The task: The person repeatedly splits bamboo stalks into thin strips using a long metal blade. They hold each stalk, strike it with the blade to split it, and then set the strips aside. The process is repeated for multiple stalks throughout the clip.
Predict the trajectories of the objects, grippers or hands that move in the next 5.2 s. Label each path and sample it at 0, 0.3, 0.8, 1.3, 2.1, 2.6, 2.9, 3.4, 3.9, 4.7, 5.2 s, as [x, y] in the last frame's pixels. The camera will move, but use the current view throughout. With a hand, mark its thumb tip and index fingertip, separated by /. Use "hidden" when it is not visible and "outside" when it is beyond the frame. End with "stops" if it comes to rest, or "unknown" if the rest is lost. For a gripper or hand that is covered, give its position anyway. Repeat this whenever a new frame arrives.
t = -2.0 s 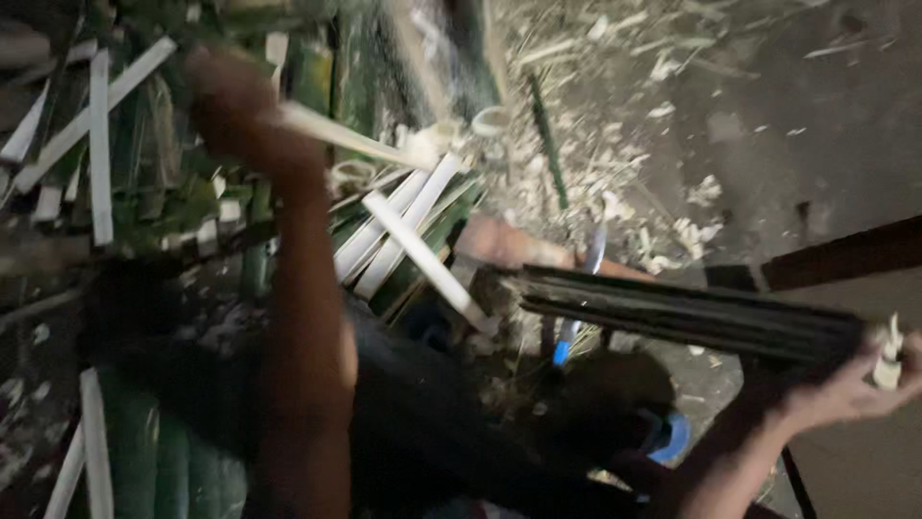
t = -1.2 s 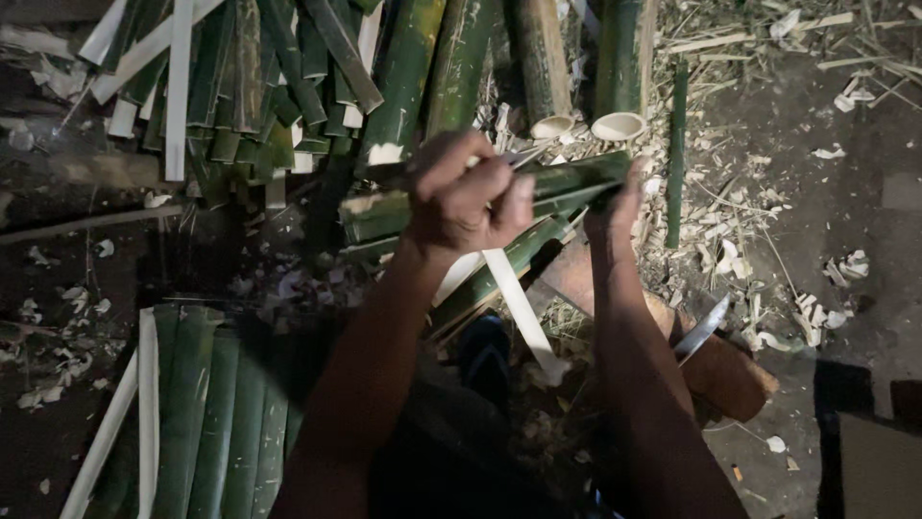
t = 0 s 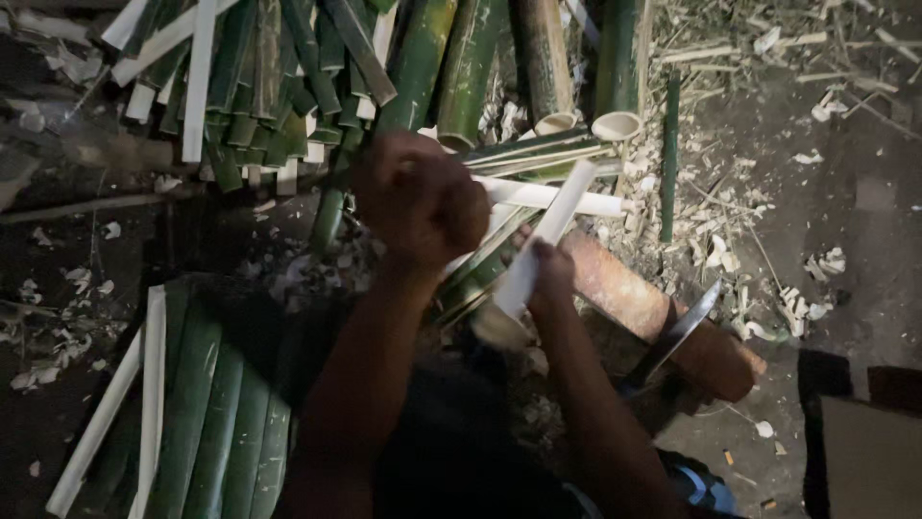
split bamboo slat: [557, 179] [598, 190] [663, 206] [651, 191] [580, 213] [534, 249] stops
pale bamboo slat with green back: [545, 238] [577, 261] [773, 374] [705, 342] hidden hidden hidden hidden hidden hidden hidden
thin pale bamboo sliver: hidden hidden hidden hidden [463, 111] [668, 167] stops
green bamboo stalk section: [415, 72] [415, 72] [415, 72] [415, 72] [415, 72] [415, 72] [415, 72] [413, 80] [413, 55] [807, 251] [877, 382]
left hand: [481, 175]/[456, 193] [623, 224]/[573, 222] [691, 200]/[676, 212] [647, 204]/[648, 194] [584, 250]/[594, 254] [568, 277]/[577, 264] [509, 221]/[514, 219] [395, 175]/[389, 185] [401, 129]/[371, 122] [788, 305]/[877, 267] [769, 395]/[843, 287]
right hand: [533, 241]/[522, 233] [549, 248]/[558, 225] [657, 304]/[675, 289] [776, 334]/[841, 347] [608, 278]/[622, 256] [644, 274]/[671, 265] [523, 237]/[523, 221] [438, 221]/[437, 213] [450, 214]/[444, 208] [677, 274]/[730, 253] [716, 350]/[757, 329]

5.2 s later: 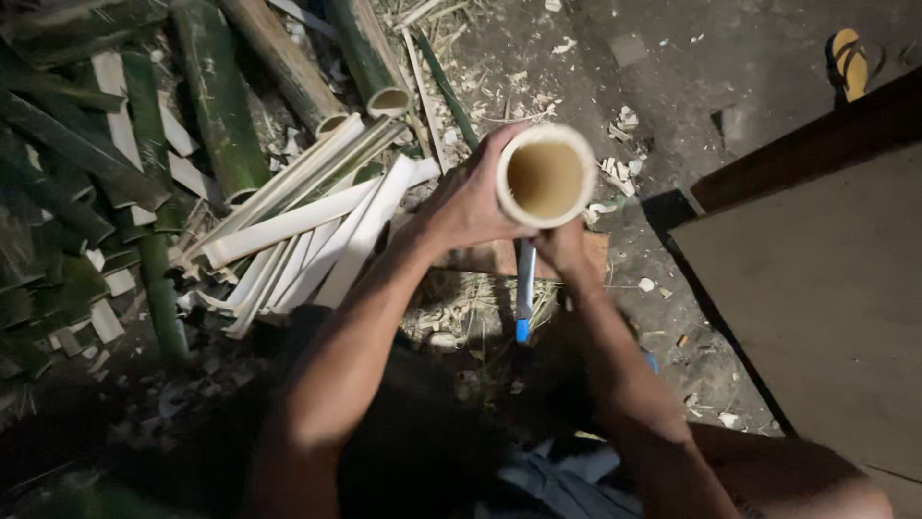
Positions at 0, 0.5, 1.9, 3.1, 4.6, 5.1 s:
long knife with blue handle: [526, 281] [530, 277] [546, 111] [558, 141] [555, 131] [549, 130]
green bamboo stalk section: [542, 185] [527, 204] [535, 149] [551, 173] [550, 171] [553, 162]
left hand: [538, 240]/[518, 124] [519, 256]/[507, 157] [537, 202]/[507, 93] [550, 208]/[501, 146] [536, 225]/[525, 122] [567, 207]/[501, 143]
right hand: [519, 228]/[533, 192] [512, 313]/[524, 307] [554, 226]/[560, 225] [550, 257]/[566, 240] [546, 252]/[549, 255] [556, 249]/[570, 232]

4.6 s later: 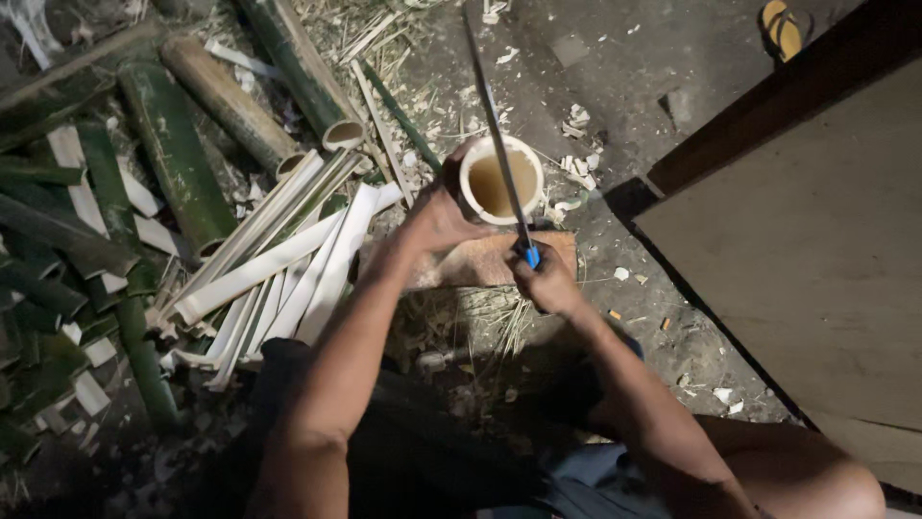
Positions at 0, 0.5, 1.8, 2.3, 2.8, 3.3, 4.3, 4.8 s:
long knife with blue handle: [498, 144] [489, 144] [514, 141] [519, 149] [497, 155] [485, 145] [512, 153] [484, 146]
left hand: [497, 235]/[473, 137] [524, 214]/[452, 160] [517, 232]/[486, 153] [513, 235]/[487, 148] [479, 238]/[469, 143] [476, 237]/[464, 144] [481, 240]/[463, 144] [480, 232]/[462, 135]
right hand: [512, 259]/[516, 261] [519, 255]/[531, 238] [534, 254]/[539, 244] [537, 274]/[553, 250] [534, 277]/[547, 260] [520, 260]/[529, 250] [545, 273]/[558, 255] [527, 257]/[535, 247]

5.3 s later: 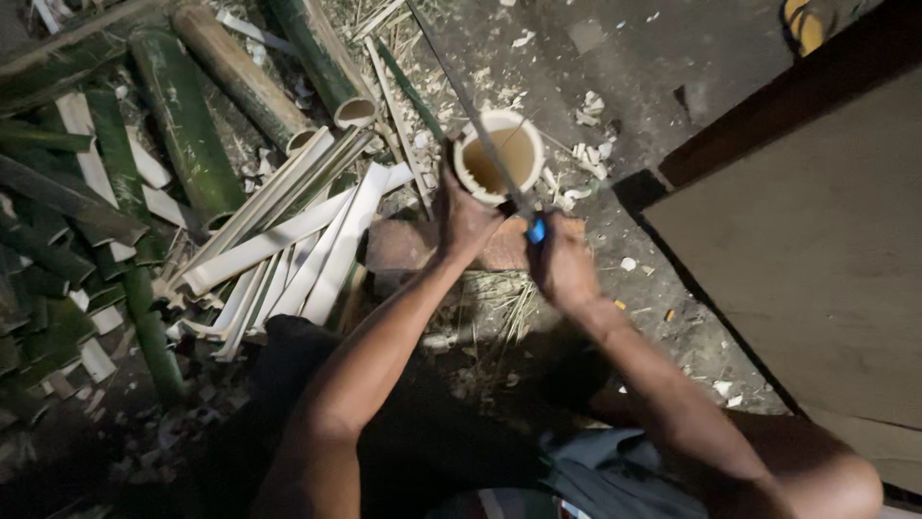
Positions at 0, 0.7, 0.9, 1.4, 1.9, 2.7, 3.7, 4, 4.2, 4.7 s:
long knife with blue handle: [478, 123] [524, 142] [545, 236] [498, 157] [552, 248] [622, 481] stops
green bamboo stalk section: [497, 160] [488, 171] [494, 167] [517, 171] [504, 133] [511, 227] [524, 205] [535, 220] [535, 214] [469, 192]
left hand: [526, 203]/[450, 143] [479, 219]/[471, 124] [479, 220]/[468, 122] [518, 228]/[484, 138] [523, 195]/[458, 94] [583, 184]/[573, 159] [599, 203]/[593, 177] [585, 242]/[565, 223] [536, 210]/[521, 201] [452, 143]/[429, 172]
right hand: [531, 238]/[546, 222] [549, 268]/[565, 244] [537, 258]/[550, 236] [548, 247]/[554, 224] [530, 305]/[554, 292] [521, 224]/[561, 195] [588, 289]/[624, 252] [527, 269]/[558, 238] [507, 275]/[562, 243] [657, 281]/[698, 261]

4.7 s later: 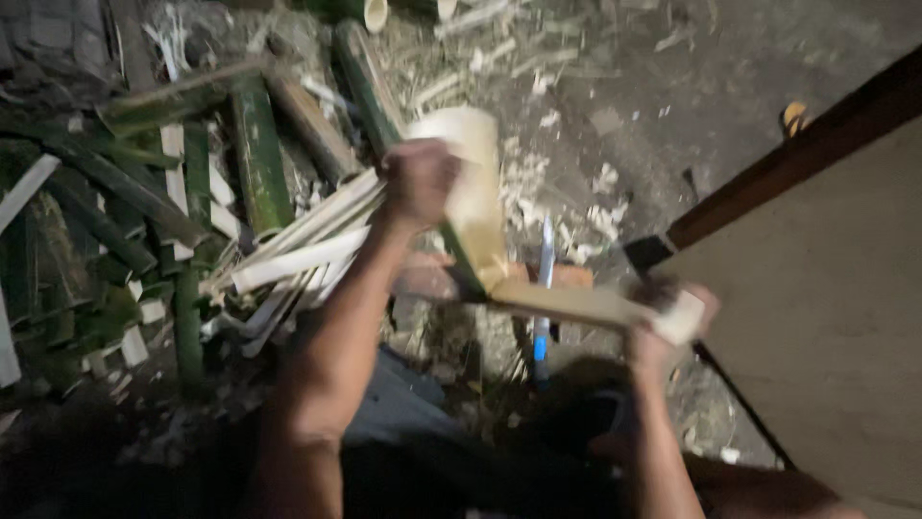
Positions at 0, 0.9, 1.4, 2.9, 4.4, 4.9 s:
green bamboo stalk section: [473, 202] [524, 227] [404, 198] [528, 281] [478, 211] [358, 248]
left hand: [461, 155]/[441, 179] [561, 234]/[548, 224] [371, 152]/[373, 162] [483, 181]/[490, 192] [462, 273]/[427, 171] [360, 270]/[330, 206]
right hand: [633, 301]/[669, 284] [526, 255]/[570, 232] [690, 295]/[716, 300] [522, 281]/[564, 258] [482, 163]/[535, 135] [408, 196]/[423, 195]

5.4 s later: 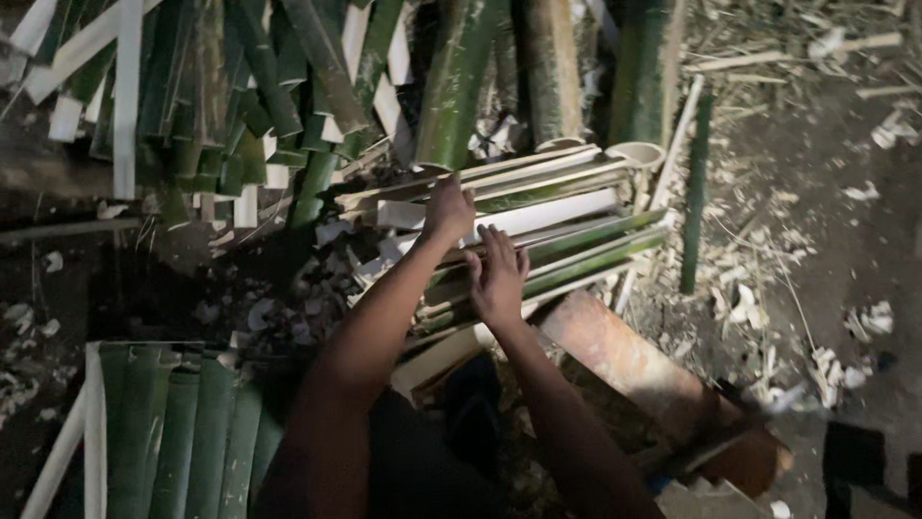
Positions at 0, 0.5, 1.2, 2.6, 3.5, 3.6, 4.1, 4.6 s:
long knife with blue handle: [728, 432] [728, 432] [728, 432] [728, 432] [728, 432] [728, 432] [734, 439] [767, 456]
green bamboo stalk section: [555, 267] [596, 331] stops
green bamboo stalk section: [458, 87] [480, 67] [602, 283] outside outside outside outside outside
left hand: [471, 189]/[459, 173] [458, 147]/[455, 151] [634, 315]/[637, 310] outside outside/[879, 370] outside/[900, 422] [885, 401]/[885, 362] [857, 409]/[914, 389]
right hand: [474, 256]/[490, 229] [479, 277]/[484, 257] [662, 239]/[607, 210] [913, 474]/outside [817, 518]/outside [856, 508]/outside [676, 462]/[715, 477] [712, 474]/[721, 474]

